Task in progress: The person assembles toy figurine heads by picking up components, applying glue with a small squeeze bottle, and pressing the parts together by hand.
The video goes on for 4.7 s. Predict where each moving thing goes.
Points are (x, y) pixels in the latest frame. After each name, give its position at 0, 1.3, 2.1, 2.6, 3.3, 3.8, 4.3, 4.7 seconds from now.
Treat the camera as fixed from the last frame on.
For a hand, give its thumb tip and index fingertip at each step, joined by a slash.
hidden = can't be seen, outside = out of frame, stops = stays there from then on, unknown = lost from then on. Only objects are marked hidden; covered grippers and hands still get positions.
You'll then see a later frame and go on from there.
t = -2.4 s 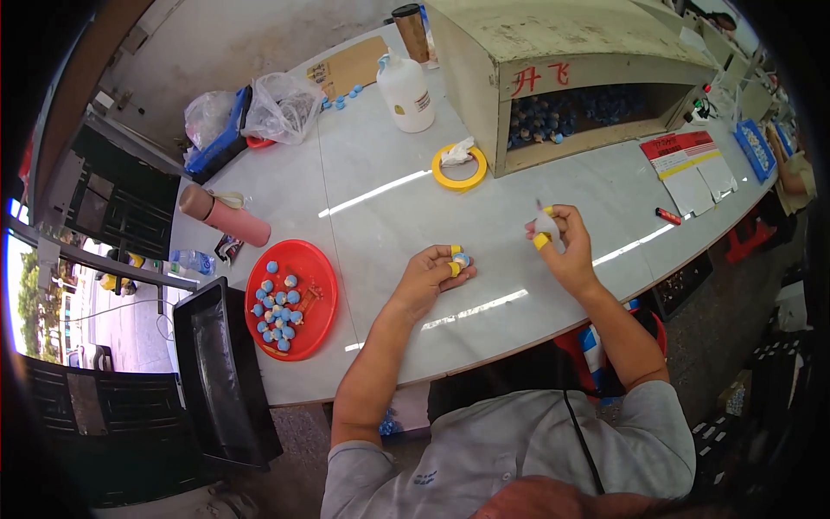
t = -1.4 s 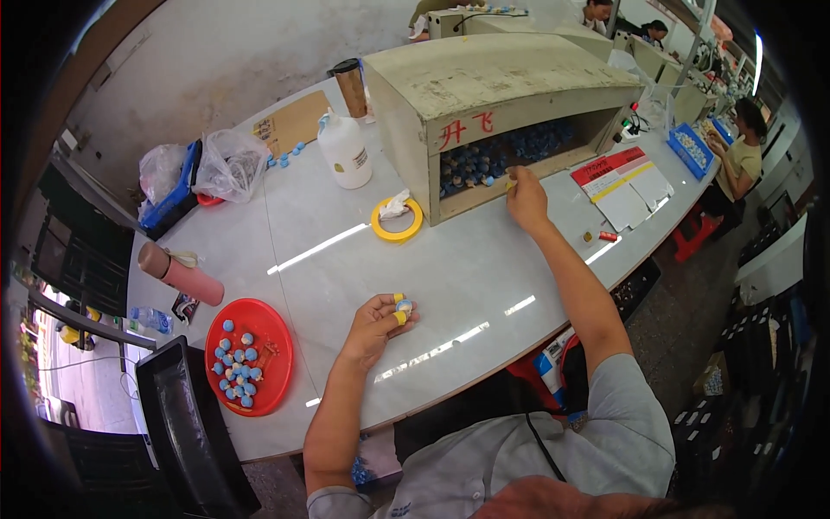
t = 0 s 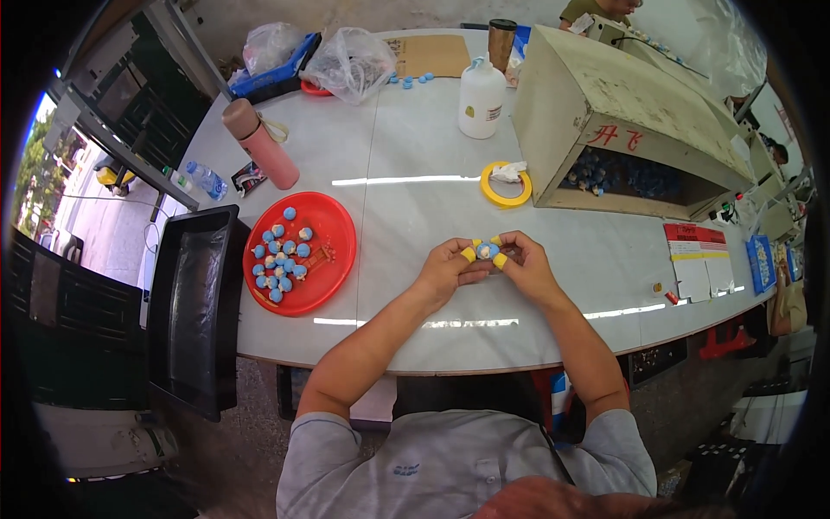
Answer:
left hand: (479, 251)/(479, 245) (481, 262)/(483, 253) (484, 264)/(486, 257) (477, 256)/(482, 255) (480, 259)/(482, 260) (481, 262)/(483, 262) (481, 262)/(484, 262) (476, 251)/(473, 246)
right hand: (497, 256)/(498, 241) (504, 268)/(499, 252) (505, 266)/(499, 257) (489, 262)/(493, 255) (490, 258)/(493, 266) (492, 259)/(496, 268) (492, 259)/(496, 267) (494, 251)/(491, 250)

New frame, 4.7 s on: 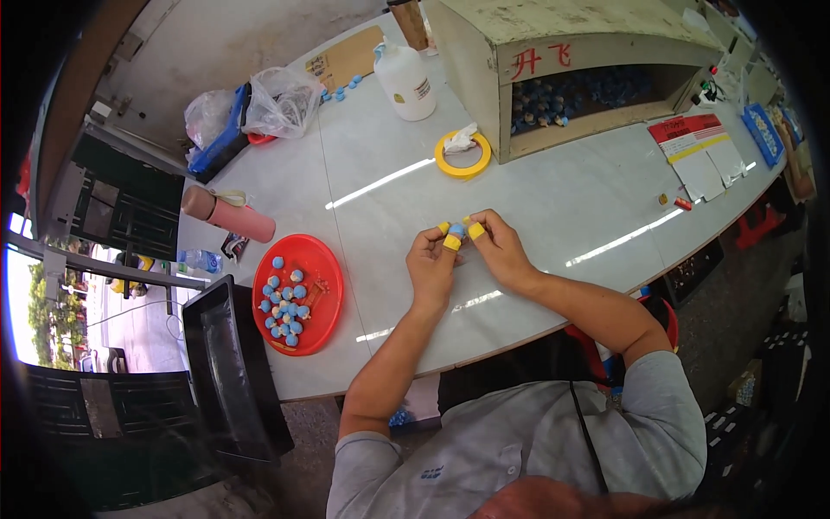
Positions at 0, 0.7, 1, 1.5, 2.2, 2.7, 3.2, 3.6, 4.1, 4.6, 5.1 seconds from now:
blue toy head shell: (458, 232) (466, 244) (467, 245) (466, 244) (467, 247) (464, 243) (464, 241) (458, 232) (301, 291) hidden hidden
blue and cream toy head piece: (458, 230) (468, 242) (467, 242) (467, 241) (468, 244) (465, 240) (464, 237) (459, 230) (303, 290) hidden hidden
blue toy head shell: hidden hidden hidden hidden hidden hidden hidden hidden hidden (559, 123) (520, 180)
left hand: (455, 233)/(452, 229) (461, 248)/(465, 240) (462, 248)/(464, 242) (459, 248)/(463, 240) (460, 253)/(464, 242) (458, 246)/(461, 240) (456, 238)/(460, 237) (451, 233)/(450, 227) (310, 291)/(297, 283) (357, 264)/(338, 247) (485, 265)/(491, 242)
right hand: (474, 227)/(471, 226) (476, 242)/(472, 238) (477, 244)/(472, 239) (478, 243)/(471, 237) (477, 244)/(471, 240) (474, 240)/(469, 235) (474, 240)/(468, 234) (491, 219)/(483, 214) (554, 163)/(554, 150) (564, 128)/(568, 115) (486, 254)/(479, 222)

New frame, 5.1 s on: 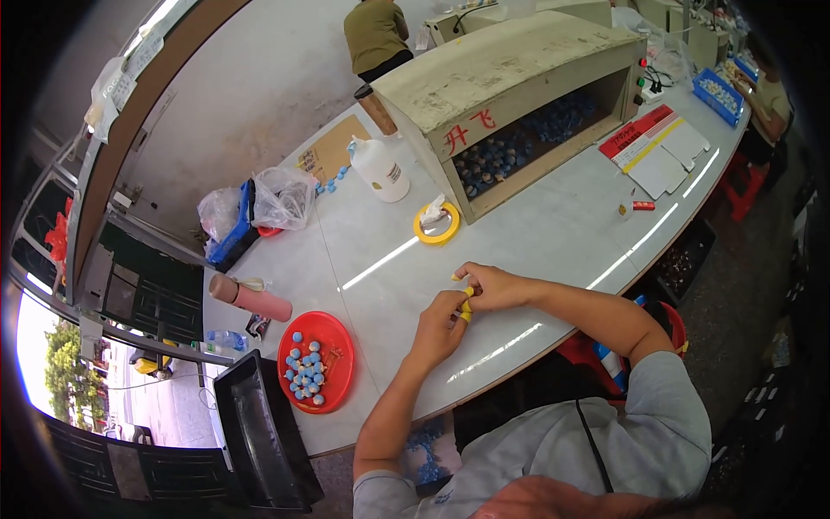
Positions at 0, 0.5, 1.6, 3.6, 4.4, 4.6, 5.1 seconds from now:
small glue squeeze bottle: (624, 205) (624, 205) (480, 304) (479, 312) (490, 278) (539, 240) (630, 205)
blue toy head shell: (488, 235) (452, 310) (462, 314) (459, 311) (453, 308) stops
left hand: (467, 314)/(468, 293) (449, 305)/(449, 300) (459, 317)/(462, 304) (457, 312)/(459, 303) (450, 312)/(453, 301) (450, 308)/(452, 297) (445, 311)/(446, 301)
right hand: (467, 305)/(458, 279) (628, 208)/(648, 195) (475, 309)/(472, 297) (475, 317)/(470, 303) (485, 284)/(486, 265) (535, 246)/(535, 229) (621, 209)/(631, 202)

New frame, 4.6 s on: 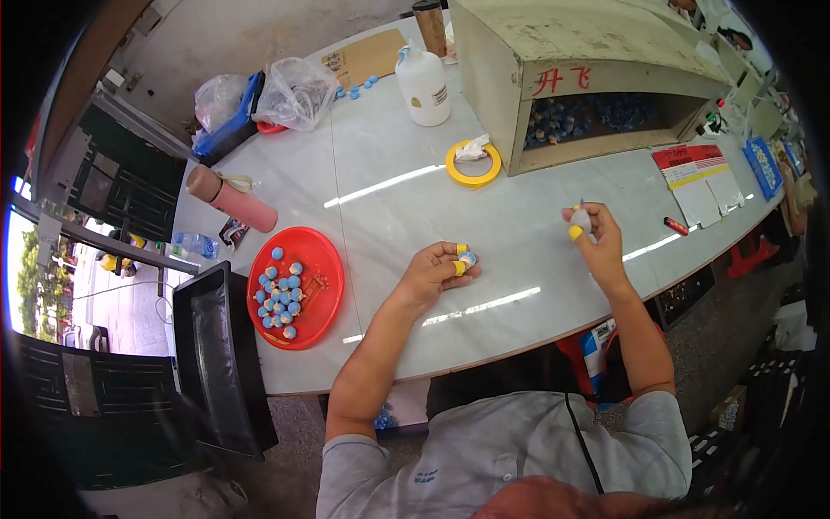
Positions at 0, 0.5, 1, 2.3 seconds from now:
small glue squeeze bottle: (581, 221) (662, 221) stops
blue toy head shell: (468, 259) (460, 260) (461, 262) (464, 241)
left hand: (465, 262)/(469, 249) (459, 263)/(460, 252) (460, 261)/(461, 248) (456, 242)/(458, 236)
right hand: (574, 225)/(579, 208) (653, 221)/(663, 219) (580, 137)/(585, 130) (480, 239)/(478, 226)

